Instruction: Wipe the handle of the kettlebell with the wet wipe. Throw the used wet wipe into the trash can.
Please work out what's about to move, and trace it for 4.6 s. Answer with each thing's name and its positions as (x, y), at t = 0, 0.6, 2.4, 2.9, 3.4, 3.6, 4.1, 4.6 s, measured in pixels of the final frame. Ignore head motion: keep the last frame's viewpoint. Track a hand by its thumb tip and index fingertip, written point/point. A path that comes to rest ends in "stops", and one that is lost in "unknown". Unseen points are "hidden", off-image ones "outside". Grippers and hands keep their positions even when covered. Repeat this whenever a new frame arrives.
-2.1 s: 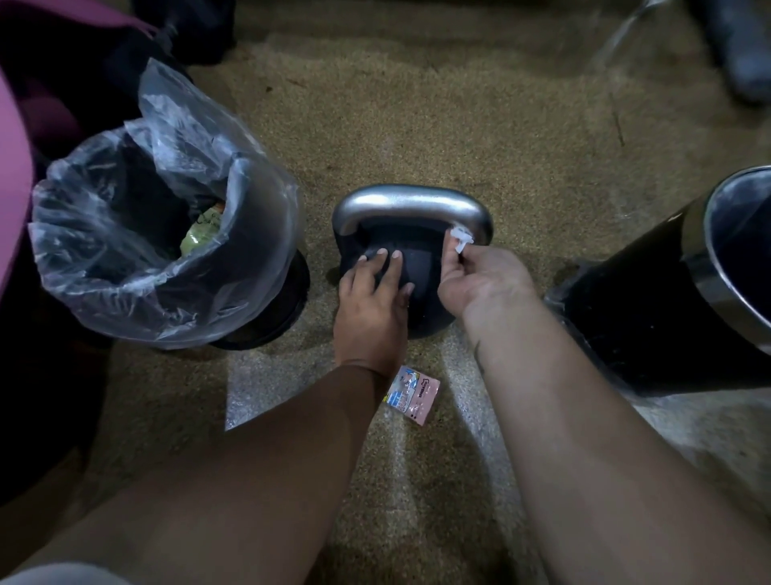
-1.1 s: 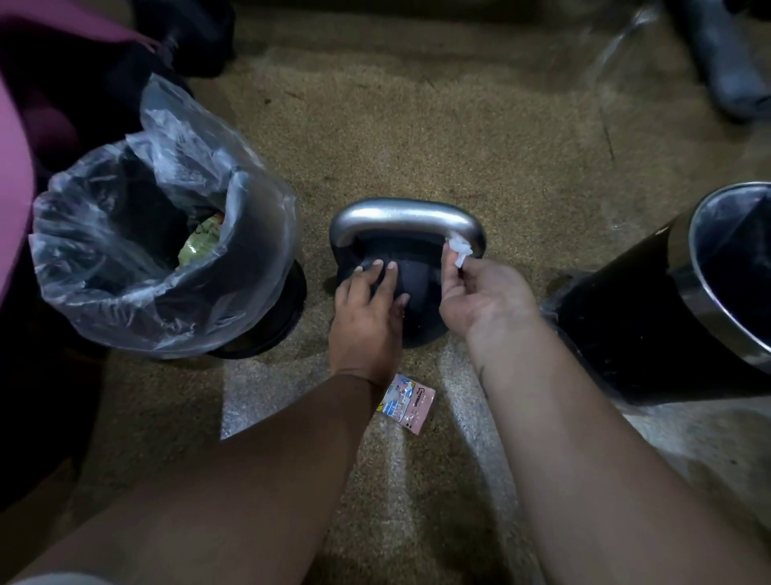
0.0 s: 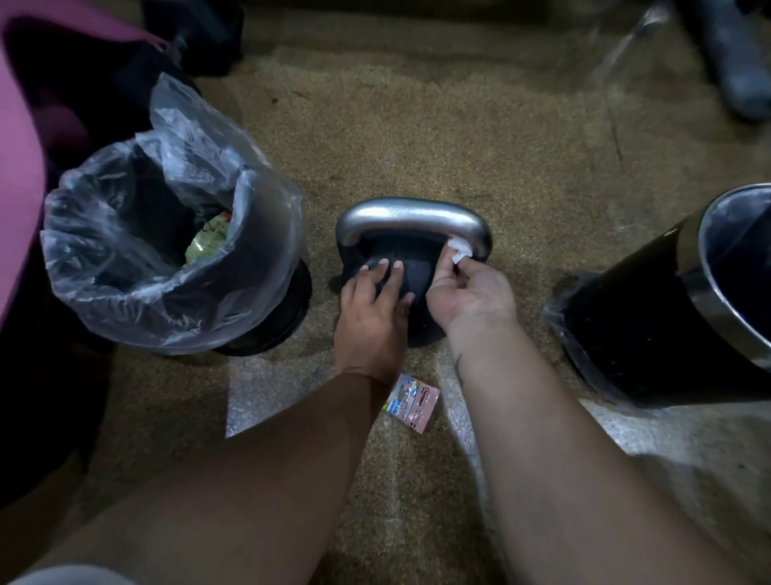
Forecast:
crumpled white wet wipe: (460, 248) (462, 250) (467, 251) (467, 251) (463, 252) (466, 269) (526, 224) (244, 170)
left hand: (403, 294)/(390, 266) (402, 293)/(390, 267) (403, 294)/(391, 266) (402, 293)/(391, 266) (398, 294)/(386, 267) (402, 295)/(390, 267) (409, 238)/(397, 206) (100, 189)/(103, 169)
right hand: (453, 251)/(451, 241) (456, 253)/(456, 238) (461, 254)/(454, 246) (473, 239)/(454, 251) (450, 232)/(431, 252) (463, 280)/(455, 268) (539, 240)/(547, 209) (257, 172)/(260, 149)

